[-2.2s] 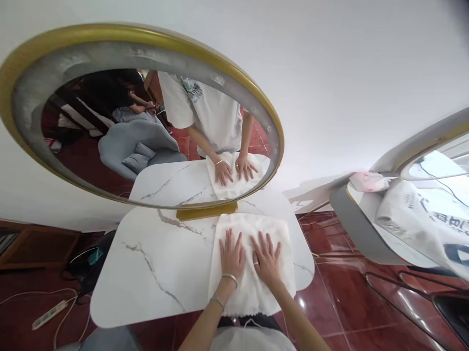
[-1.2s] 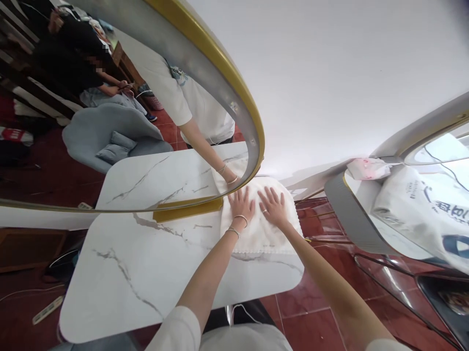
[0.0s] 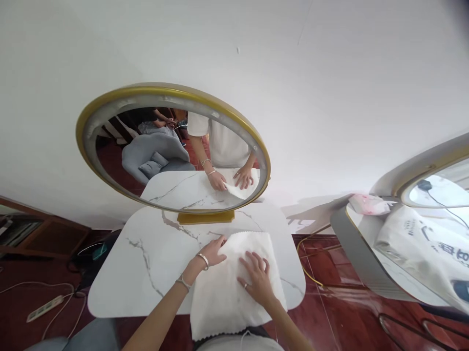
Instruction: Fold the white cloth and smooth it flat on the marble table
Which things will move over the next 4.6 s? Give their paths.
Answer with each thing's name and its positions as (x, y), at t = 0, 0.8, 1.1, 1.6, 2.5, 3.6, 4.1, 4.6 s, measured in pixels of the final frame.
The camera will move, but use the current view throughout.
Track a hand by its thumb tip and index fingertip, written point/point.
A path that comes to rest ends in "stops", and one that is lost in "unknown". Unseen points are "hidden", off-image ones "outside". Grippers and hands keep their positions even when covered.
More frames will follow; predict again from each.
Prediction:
white cloth: (234, 285) (230, 288) (230, 288) (223, 287) (212, 153) (177, 144) (220, 155) (224, 205)
left hand: (222, 257)/(227, 246) (212, 257)/(214, 256) (205, 254)/(191, 252) (201, 244)/(188, 248) (162, 128)/(167, 109) (152, 101)/(149, 82) (258, 142)/(265, 143) (212, 209)/(224, 210)
right hand: (242, 275)/(240, 258) (241, 254)/(240, 253) unknown

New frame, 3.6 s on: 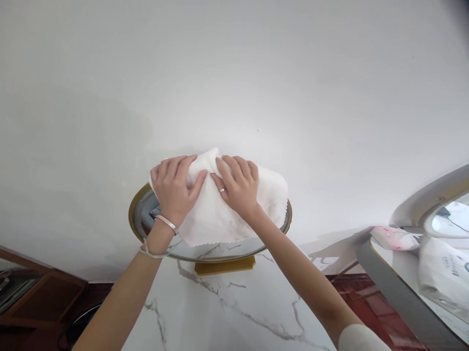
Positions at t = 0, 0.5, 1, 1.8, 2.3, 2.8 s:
white cloth: (218, 202) (248, 202) (246, 248) (249, 196) (235, 246) (234, 251)
left hand: (202, 171)/(200, 157) (285, 193)/(289, 192) (236, 255)/(248, 255) (250, 182)/(250, 178) (218, 241)/(223, 241) (212, 250)/(215, 248)
right hand: (213, 175)/(214, 161) (287, 205)/(292, 195) (253, 258)/(250, 261) (258, 201)/(258, 198) (247, 246)/(235, 247) (243, 242)/(233, 247)

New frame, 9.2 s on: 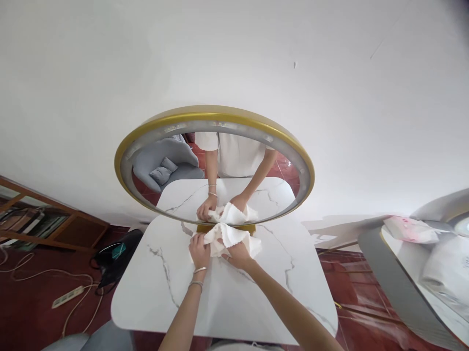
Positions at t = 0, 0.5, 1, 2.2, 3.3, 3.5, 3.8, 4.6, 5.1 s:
white cloth: (226, 241) (234, 252) (243, 263) (234, 268) (278, 296) (269, 272) (268, 271) (277, 258) (273, 256)
left hand: (205, 241)/(207, 236) (217, 253)/(225, 253) (224, 265)/(229, 259) (194, 268)/(193, 270) (232, 237)/(236, 230) (249, 248)/(251, 237) (255, 241)/(253, 228) (264, 225)/(258, 221) (259, 222)/(256, 222)
right hand: (223, 257)/(218, 241) (253, 250)/(255, 246) (271, 263)/(265, 260) (278, 248)/(277, 249) (317, 239)/(320, 235) (280, 251)/(280, 241) (271, 245)/(270, 233) (276, 236)/(276, 223) (263, 227)/(261, 223)

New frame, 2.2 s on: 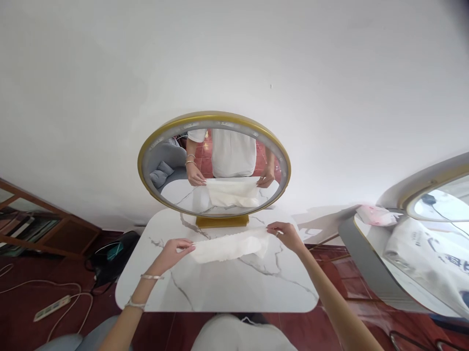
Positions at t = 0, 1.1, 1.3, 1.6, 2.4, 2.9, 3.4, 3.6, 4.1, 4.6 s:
white cloth: (231, 247) (267, 264) (262, 254) (261, 256) (268, 245) (265, 244) (278, 244) (281, 254) (281, 272) (278, 240)
left hand: (196, 247)/(195, 251) (228, 221)/(232, 216) (244, 235)/(245, 226) (248, 231)/(247, 219) (256, 217)/(251, 214) (252, 215)/(249, 216) (270, 218)/(266, 210) (276, 233)/(280, 223) (273, 248)/(285, 240) (278, 223)/(280, 216)
right hand: (268, 228)/(267, 230) (297, 217)/(301, 216) (270, 235)/(270, 227) (263, 234)/(262, 224) (267, 226)/(267, 215) (256, 219)/(254, 216) (281, 224)/(282, 214) (288, 239)/(289, 225) (289, 271)/(291, 253) (290, 242)/(289, 229)

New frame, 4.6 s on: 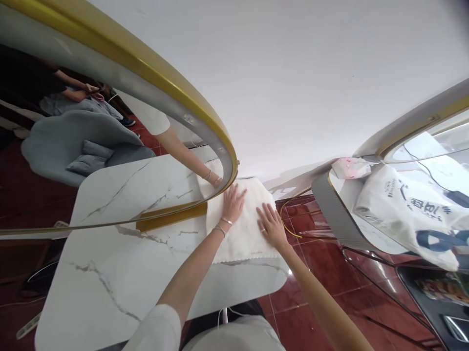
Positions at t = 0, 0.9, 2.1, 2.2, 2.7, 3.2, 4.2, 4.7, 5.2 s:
white cloth: (245, 222) (225, 261) (158, 273) (147, 274) (125, 261) (111, 272) (92, 306) (169, 277) (150, 297)
left hand: (245, 202)/(247, 192) (201, 238)/(194, 231) (147, 241)/(137, 228) (138, 242)/(127, 229) (116, 225)/(121, 217) (87, 241)/(87, 229) (75, 307)/(69, 288) (165, 272)/(162, 252) (141, 293)/(139, 273)
right hand: (259, 221)/(257, 207) (242, 244)/(246, 227) (165, 245)/(165, 227) (154, 247)/(154, 229) (127, 232)/(138, 219) (93, 245)/(92, 231) (71, 307)/(72, 281) (173, 264)/(169, 246) (152, 280)/(148, 261)

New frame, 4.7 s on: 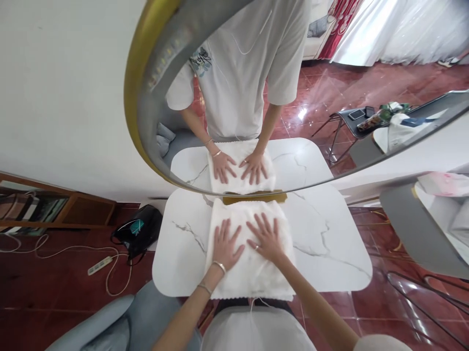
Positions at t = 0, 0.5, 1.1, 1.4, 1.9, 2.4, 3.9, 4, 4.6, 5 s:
white cloth: (249, 250) (234, 262) (249, 259) (303, 257) (313, 229) (305, 212) (325, 265) (326, 266) (333, 262) (328, 228)
left hand: (242, 244)/(241, 226) (222, 257)/(221, 240) (237, 263)/(236, 245) (293, 259)/(292, 238) (302, 223)/(301, 207) (297, 195)/(287, 185) (304, 220)/(304, 216) (306, 222)/(306, 220) (308, 209)/(309, 212) (287, 194)/(291, 199)
right hand: (250, 239)/(247, 222) (234, 248)/(231, 231) (254, 259)/(248, 243) (307, 252)/(304, 238) (314, 216)/(311, 204) (305, 194)/(302, 183) (330, 232)/(328, 223) (326, 226)/(325, 218) (353, 224)/(358, 229) (378, 208)/(373, 211)

